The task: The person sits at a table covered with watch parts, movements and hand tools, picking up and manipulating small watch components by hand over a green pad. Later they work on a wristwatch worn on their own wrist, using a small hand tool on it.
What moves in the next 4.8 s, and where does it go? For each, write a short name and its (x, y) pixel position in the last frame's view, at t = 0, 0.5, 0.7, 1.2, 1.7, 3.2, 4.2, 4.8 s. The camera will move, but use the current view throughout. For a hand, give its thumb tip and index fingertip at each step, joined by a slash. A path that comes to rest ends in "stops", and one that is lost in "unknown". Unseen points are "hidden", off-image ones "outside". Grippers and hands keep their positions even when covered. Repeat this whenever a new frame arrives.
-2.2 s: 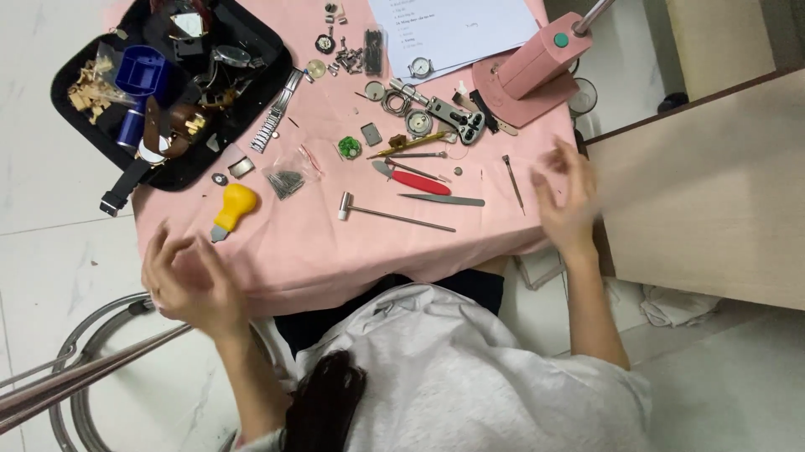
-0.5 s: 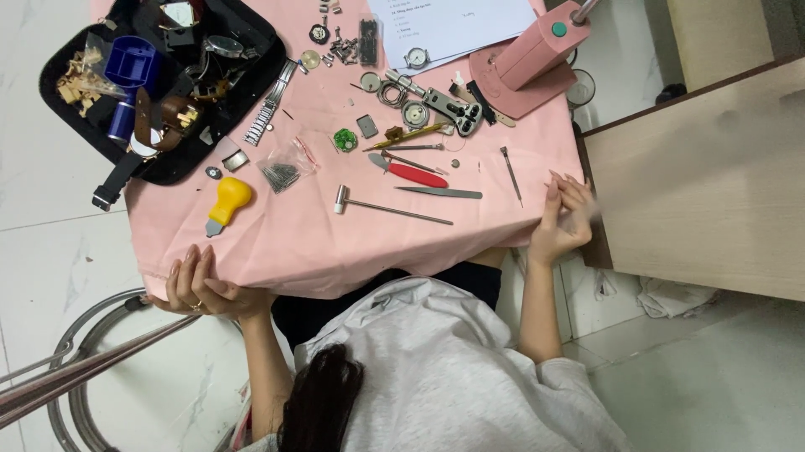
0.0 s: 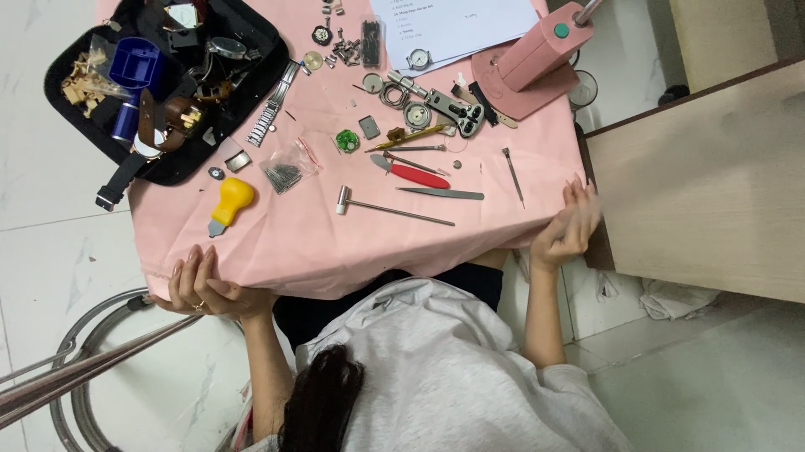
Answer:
left hand: (211, 286)/(212, 249) (211, 288)/(212, 251) (209, 287)/(211, 252) (273, 250)/(258, 249) (335, 244)/(331, 197) (399, 248)/(410, 232) (316, 287)/(357, 185) (327, 318)/(355, 212)
right hand: (566, 211)/(562, 188) (557, 209)/(546, 188) (556, 197)/(543, 193) (562, 206)/(547, 204) (472, 223)/(461, 227) (435, 234)/(432, 230) (397, 248)/(418, 194) (394, 252)/(427, 192)

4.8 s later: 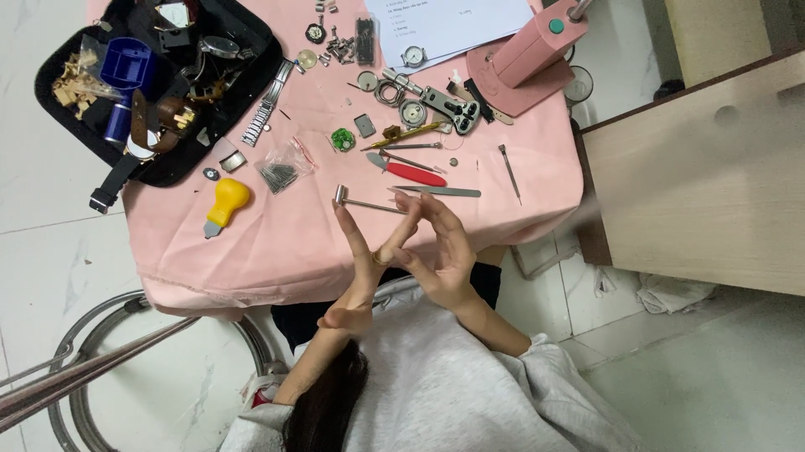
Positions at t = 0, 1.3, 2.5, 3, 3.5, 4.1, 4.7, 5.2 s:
left hand: (325, 318)/(353, 212) (409, 297)/(392, 195) (372, 245)/(362, 197) (398, 288)/(388, 202) (330, 276)/(356, 188) (298, 266)/(346, 191) (343, 224)/(327, 200) (341, 226)/(315, 205)
right hand: (392, 251)/(425, 192) (460, 221)/(410, 181) (396, 245)/(379, 209) (396, 244)/(380, 208) (395, 242)/(382, 206) (401, 245)/(381, 215) (423, 222)/(407, 218) (434, 216)/(419, 215)

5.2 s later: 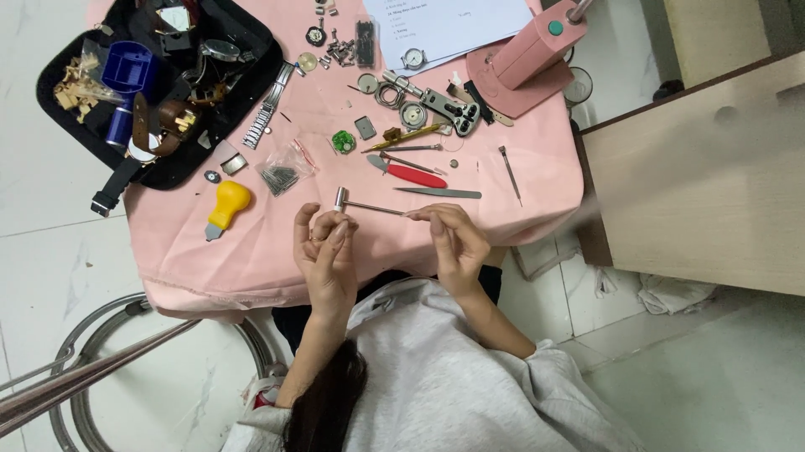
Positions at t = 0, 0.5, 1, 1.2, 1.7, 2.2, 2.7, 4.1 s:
left hand: (340, 228)/(314, 206) (287, 242)/(250, 243) (304, 238)/(299, 248) (301, 239)/(298, 249) (291, 241)/(297, 253) (294, 241)/(295, 245) (292, 242)/(293, 243) (300, 242)/(303, 240)
right hand: (433, 217)/(417, 216) (492, 180)/(480, 176) (473, 173)/(471, 168) (472, 172)/(469, 168) (469, 173)/(466, 170) (466, 175)/(463, 172) (467, 174)/(465, 170) (467, 171)/(467, 166)

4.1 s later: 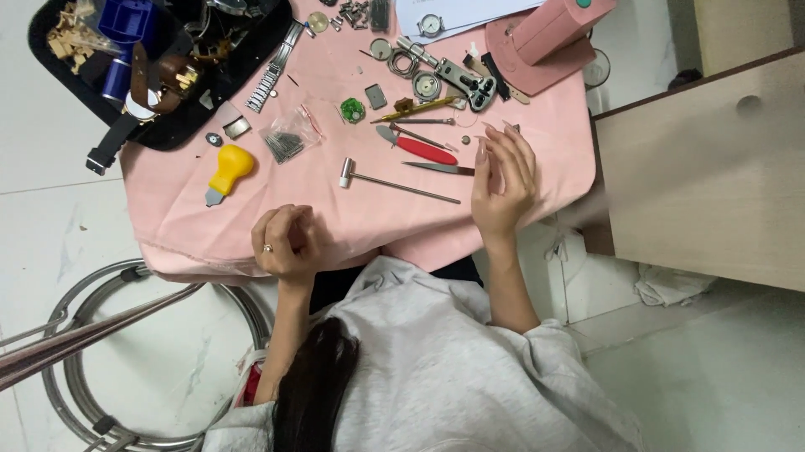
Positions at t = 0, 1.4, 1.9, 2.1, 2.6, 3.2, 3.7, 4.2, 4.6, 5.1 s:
grey metal tweezers: (445, 168) (445, 168) (445, 168) (445, 168) (445, 168) (445, 168) (455, 164) (448, 154) (392, 23) (412, 58)
left hand: (299, 212)/(302, 210) (305, 256)/(282, 247) (287, 305)/(273, 287) (228, 353)/(226, 344) (225, 337)/(233, 334) (236, 301)/(247, 307) (273, 172)/(261, 165) (315, 21)/(306, 26) (312, 52)/(307, 40) (313, 56)/(305, 45)
right hand: (479, 147)/(479, 141) (440, 240)/(458, 256) (464, 242)/(471, 238) (466, 248)/(476, 234) (500, 259)/(505, 239) (531, 275)/(532, 250) (490, 179)/(492, 163) (442, 158)/(447, 144) (390, 30)/(392, 17) (385, 66)/(406, 56)

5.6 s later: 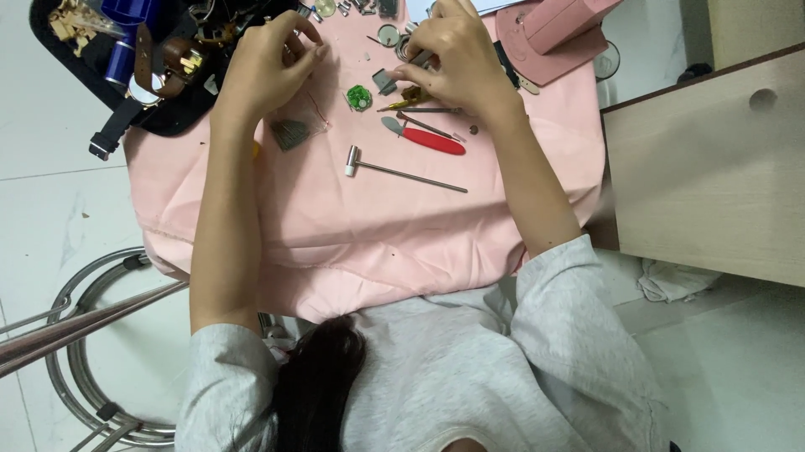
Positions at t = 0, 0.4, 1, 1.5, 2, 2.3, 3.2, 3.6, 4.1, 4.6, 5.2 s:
grey metal tweezers: (419, 60) (418, 59) (416, 60) (414, 60) (414, 60) (414, 59) (415, 51) (418, 50) (401, 64) (401, 64) (412, 52)
left hand: (318, 51)/(310, 39) (319, 50)/(311, 39) (318, 50)/(312, 39) (318, 50)/(311, 39) (319, 49)/(311, 37) (318, 48)/(311, 37) (319, 49)/(310, 38) (319, 50)/(311, 39) (345, 91)/(322, 44) (345, 99)/(323, 45) (343, 99)/(323, 45)
right hand: (389, 71)/(410, 58) (390, 69)/(413, 57) (397, 72)/(413, 59) (398, 69)/(413, 57) (395, 71)/(411, 59) (395, 70)/(411, 58) (397, 59)/(419, 49) (404, 53)/(420, 46) (388, 69)/(403, 58) (388, 68)/(401, 59) (392, 62)/(413, 48)

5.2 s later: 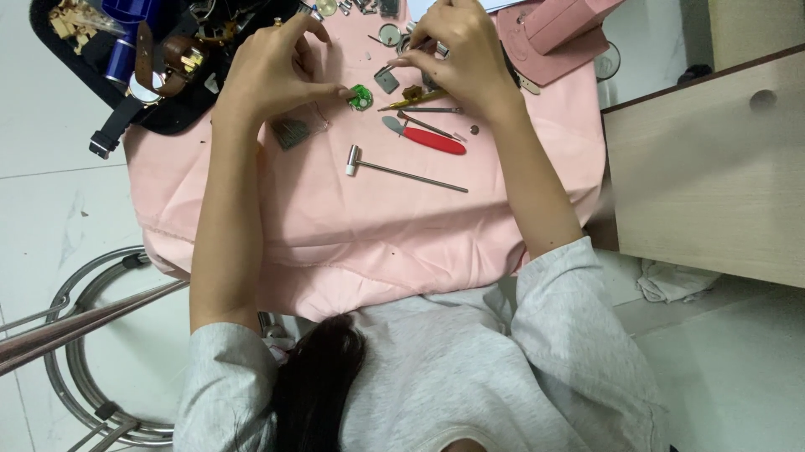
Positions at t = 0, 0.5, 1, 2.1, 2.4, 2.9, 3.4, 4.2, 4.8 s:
grey metal tweezers: (413, 53) (390, 62) (393, 59) (393, 72) (395, 73) (397, 75) (398, 74) (414, 55) (390, 76)
right hand: (393, 62)/(414, 48) (380, 64)/(396, 61) (382, 63)/(398, 55) (376, 84)/(385, 73) (383, 84)/(392, 72) (377, 88)/(389, 76) (381, 86)/(390, 77) (397, 65)/(412, 53) (373, 86)/(383, 74)

